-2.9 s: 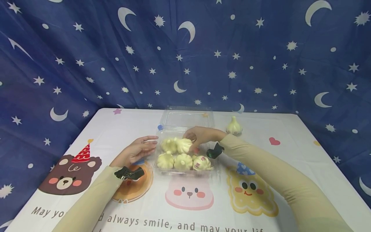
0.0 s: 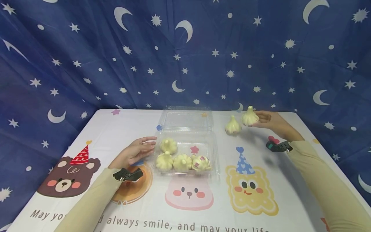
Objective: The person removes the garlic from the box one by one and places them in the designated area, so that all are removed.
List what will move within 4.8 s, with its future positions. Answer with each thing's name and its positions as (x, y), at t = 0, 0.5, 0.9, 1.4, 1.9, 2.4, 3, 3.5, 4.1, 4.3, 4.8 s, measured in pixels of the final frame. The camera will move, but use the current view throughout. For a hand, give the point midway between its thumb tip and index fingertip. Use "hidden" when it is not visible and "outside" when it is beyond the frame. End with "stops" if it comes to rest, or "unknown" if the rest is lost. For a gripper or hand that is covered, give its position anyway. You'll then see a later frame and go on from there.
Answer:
garlic bulb: (250, 117) (251, 120) (252, 122) (250, 124) (249, 125) (249, 125) (250, 125) (250, 125) (251, 126) stops
right hand: (252, 119) (253, 121) (253, 124) (252, 126) stops

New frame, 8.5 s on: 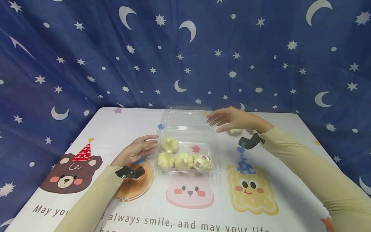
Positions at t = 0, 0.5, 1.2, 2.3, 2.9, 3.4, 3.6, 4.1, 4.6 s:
garlic bulb: (170, 145) (170, 145) (170, 145) (170, 145) (171, 145) (172, 145) (172, 144) (177, 139) (188, 132)
right hand: (211, 125) (186, 132) (176, 137) (170, 144) (170, 146) (173, 145) (172, 145) (177, 141) (189, 133)

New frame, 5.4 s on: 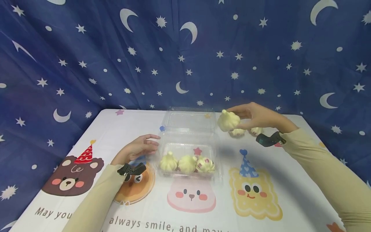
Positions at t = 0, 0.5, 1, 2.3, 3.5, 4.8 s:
garlic bulb: (228, 121) (263, 110) (280, 115) (281, 136) (279, 138) (279, 138)
right hand: (230, 120) (266, 111) (284, 117) (284, 137) (282, 138) (292, 119)

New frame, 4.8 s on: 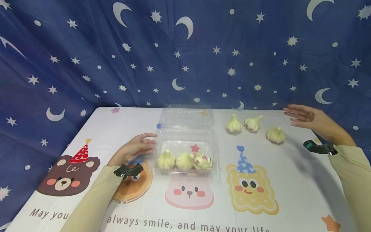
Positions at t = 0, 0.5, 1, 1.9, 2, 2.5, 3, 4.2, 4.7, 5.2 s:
right hand: (288, 116) (256, 113) (219, 126) (201, 154) (202, 155) (202, 157) (199, 159) (200, 161) (201, 161) (201, 156)

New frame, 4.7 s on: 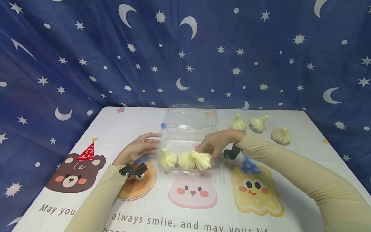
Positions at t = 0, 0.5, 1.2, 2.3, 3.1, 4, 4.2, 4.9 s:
garlic bulb with purple marks: (202, 160) (203, 157) (216, 137) (285, 120) (300, 140) (299, 149) (300, 148) (300, 145)
right hand: (204, 161) (204, 156) (216, 138) (290, 122) (302, 143) (302, 151) (303, 150) (302, 147)

